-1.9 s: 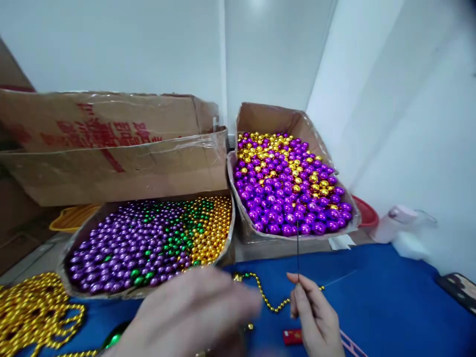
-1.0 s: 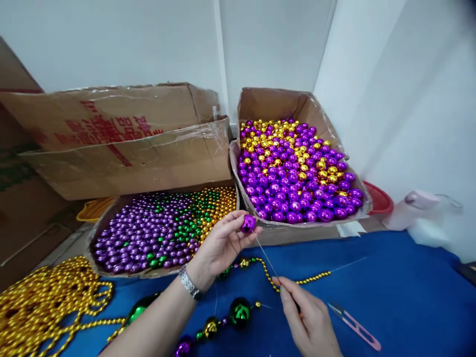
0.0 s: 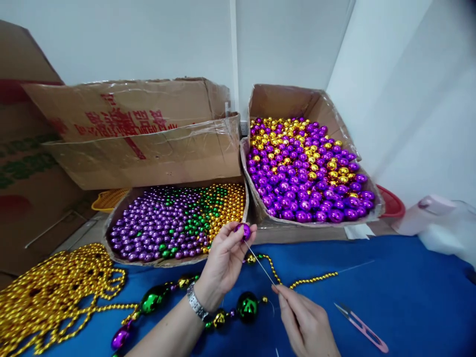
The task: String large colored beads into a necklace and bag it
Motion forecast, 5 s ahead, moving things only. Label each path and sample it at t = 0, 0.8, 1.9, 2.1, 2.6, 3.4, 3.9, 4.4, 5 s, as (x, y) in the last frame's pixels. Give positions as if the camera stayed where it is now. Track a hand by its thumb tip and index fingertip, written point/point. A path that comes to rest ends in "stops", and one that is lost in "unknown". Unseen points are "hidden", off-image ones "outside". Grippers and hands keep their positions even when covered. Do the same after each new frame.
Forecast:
long beading needle: (260, 263) (264, 253) (256, 262) (262, 259) hidden hidden (257, 253) (251, 260) (249, 262)
large purple bead: (243, 232) (274, 271) (265, 276) (269, 272) hidden hidden (269, 272) (262, 277) (259, 277)
small green bead: hidden hidden (238, 236) (253, 238) hidden hidden (258, 256) (251, 260) (249, 262)
medium gold bead: hidden hidden hidden hidden hidden (264, 170) (238, 223) (235, 231) (236, 247)
left hand: (245, 230)/(239, 224) (228, 230)/(230, 226) (236, 233)/(243, 233) (254, 236)/(258, 231) (270, 164)/(270, 163) (265, 166)/(264, 164) (235, 221)/(239, 214) (231, 230)/(234, 221) (242, 251)/(230, 230)
right hand: (284, 306)/(274, 290) (283, 298)/(278, 283) (281, 300)/(270, 288) (283, 294)/(273, 283) unknown

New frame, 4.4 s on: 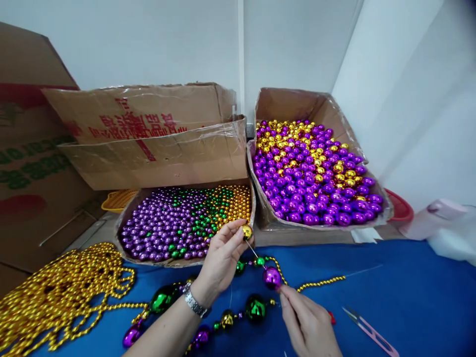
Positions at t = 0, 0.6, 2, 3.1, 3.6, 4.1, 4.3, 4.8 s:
long beading needle: (260, 261) (259, 263) (256, 270) (272, 269) (262, 269) (264, 272) (265, 272) (289, 297)
large purple bead: (272, 279) (269, 278) (266, 283) (282, 284) (276, 286) (279, 290) (280, 290) (293, 306)
small green bead: (261, 262) (258, 263) (255, 269) (271, 270) (263, 271) (266, 275) (267, 274) hidden
medium gold bead: (246, 232) (247, 248) (245, 258) (263, 257) (254, 261) (255, 265) (257, 264) (281, 288)
small purple bead: hidden hidden hidden (225, 225) (234, 241) (236, 244) (237, 245) (274, 279)
left hand: (243, 231)/(245, 223) (253, 253)/(240, 231) (249, 263)/(237, 240) (225, 225)/(228, 221) (233, 238)/(238, 234) (235, 241)/(242, 237) (237, 242)/(243, 239) (275, 281)/(274, 276)
right hand: (287, 303)/(277, 290) (283, 302)/(277, 293) (280, 306)/(275, 295) (295, 294)/(291, 273) (289, 295)/(283, 275) (293, 300)/(287, 278) (295, 300)/(289, 278) (300, 309)/(292, 288)

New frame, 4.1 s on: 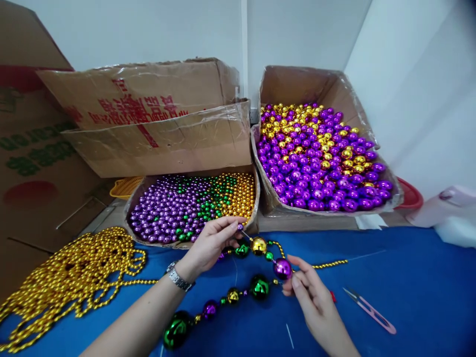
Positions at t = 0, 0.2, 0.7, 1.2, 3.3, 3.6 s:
long beading needle: (268, 254) (268, 254) (291, 276) (303, 268) hidden hidden
large purple bead: (282, 270) (283, 270) (295, 284) (268, 295) stops
small green bead: (269, 256) (271, 256) hidden hidden hidden (280, 298)
medium gold bead: (259, 247) (260, 247) (283, 269) (294, 282) hidden (290, 296)
small purple bead: (240, 227) (241, 228) (277, 259) hidden (304, 290) (304, 290)
left hand: (239, 224)/(246, 221) (241, 225)/(247, 222) (279, 261)/(277, 257) (310, 255)/(309, 257) (298, 299)/(297, 280) (277, 254)/(279, 240)
right hand: (295, 278)/(289, 260) (298, 278)/(291, 259) (301, 287)/(294, 269) (308, 282)/(299, 261) (391, 256)/(390, 256) (367, 261)/(356, 255)

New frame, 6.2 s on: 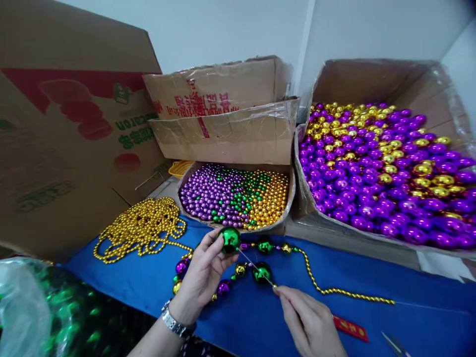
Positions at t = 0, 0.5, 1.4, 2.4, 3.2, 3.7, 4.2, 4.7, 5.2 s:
long beading needle: (256, 268) (261, 264) (263, 263) (295, 253) (301, 254) (334, 301) (337, 260) (341, 252) (307, 253)
extra-large green bead: (230, 241) (235, 243) (266, 271) (298, 263) (302, 262) (323, 303) (312, 293) stops
small gold bead: hidden hidden hidden hidden (288, 228) (333, 287) hidden hidden hidden
large purple bead: hidden hidden hidden hidden hidden hidden hidden (357, 197) (291, 225)
left hand: (225, 239)/(225, 229) (237, 256)/(234, 227) (261, 268)/(248, 233) (264, 204)/(266, 203) (292, 231)/(291, 225) (331, 281)/(330, 288) (368, 222)/(367, 230) (364, 205)/(367, 193) (290, 222)/(296, 216)
right hand: (287, 303)/(275, 292) (289, 296)/(279, 283) (283, 292)/(273, 288) (312, 287)/(304, 292) (326, 291)/(316, 279) (343, 314)/(337, 318) (343, 284)/(329, 280) (348, 286)/(332, 274) (332, 297)/(319, 279)

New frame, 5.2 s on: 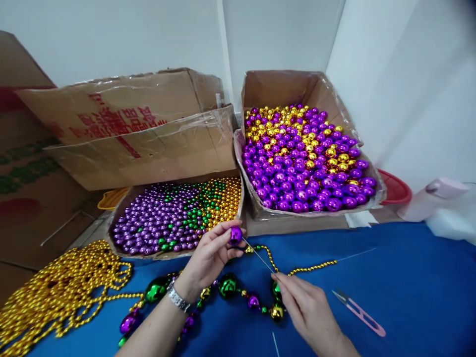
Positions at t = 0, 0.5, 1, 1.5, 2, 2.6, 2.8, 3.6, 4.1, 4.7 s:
long beading needle: (258, 256) (256, 259) (257, 268) (250, 264) (251, 262) (251, 259) (253, 262) (269, 260) (332, 264) (391, 269)
multicolored bead necklace: (219, 281) (219, 281) (219, 281) (219, 281) (219, 281) (219, 281) (219, 281) (219, 281) (218, 278) (226, 273)
large purple bead: (235, 235) (231, 240) (235, 251) (250, 266) (263, 273) (263, 271) (264, 273) (267, 257) hidden hidden
small green bead: hidden hidden hidden hidden hidden (228, 239) (230, 243) (262, 248) hidden hidden
left hand: (232, 233)/(240, 223) (226, 234)/(236, 227) (243, 253)/(243, 244) (242, 260)/(245, 244) (205, 222)/(210, 223) (226, 238)/(232, 232) (229, 242)/(234, 235) (262, 245)/(266, 243) (286, 257)/(287, 262) (286, 254)/(283, 260)
right hand: (283, 289)/(271, 277) (281, 290)/(269, 278) (280, 291)/(268, 280) (277, 290)/(265, 280) (277, 289)/(268, 285) (277, 288)/(268, 285) (280, 288)/(270, 283) (272, 262)/(271, 268) (293, 247)/(288, 249) (419, 252)/(414, 261)

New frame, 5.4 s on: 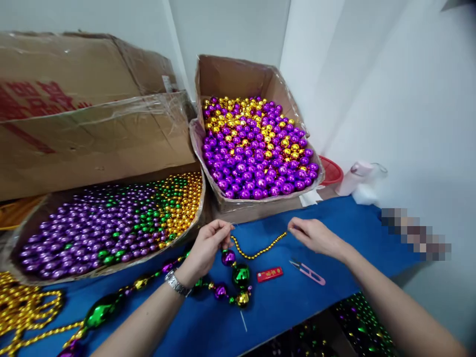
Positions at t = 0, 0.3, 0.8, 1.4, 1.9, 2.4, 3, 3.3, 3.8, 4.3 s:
multicolored bead necklace: (186, 283) (183, 286) (183, 286) (181, 289) stops
large purple bead: (221, 293) (218, 295) (217, 296) (217, 298) (216, 300) stops
small green bead: (232, 300) (229, 303) (228, 303) (228, 305) (226, 307) (225, 305) (227, 302) (225, 296) stops
medium gold bead: (243, 298) (238, 294) (237, 294) (236, 296) (233, 295) (230, 291) (230, 289) (226, 283) stops
extra-large green bead: (241, 277) (232, 270) (229, 280) (225, 278) (223, 275) (218, 274) (221, 269) (216, 268) (218, 270) (216, 267)
large purple bead: (228, 258) (226, 260) (223, 263) (218, 268) (213, 267) hidden hidden hidden hidden hidden
left hand: (231, 225)/(232, 231) (249, 237)/(246, 246) (253, 256)/(249, 262) (233, 240)/(230, 252) (230, 245)/(231, 243) (230, 244)/(230, 242) (221, 255)/(236, 247) (223, 248)/(227, 247) (226, 257)/(231, 257) (220, 254)/(226, 251)
right hand: (292, 230)/(292, 233) (251, 238)/(240, 233) (189, 232)/(187, 231) (239, 240)/(234, 230) (240, 255)/(243, 261) (238, 251)/(236, 247) (231, 248)/(222, 249) (237, 249)/(236, 255) (238, 240)/(230, 242) (228, 259)/(232, 267)

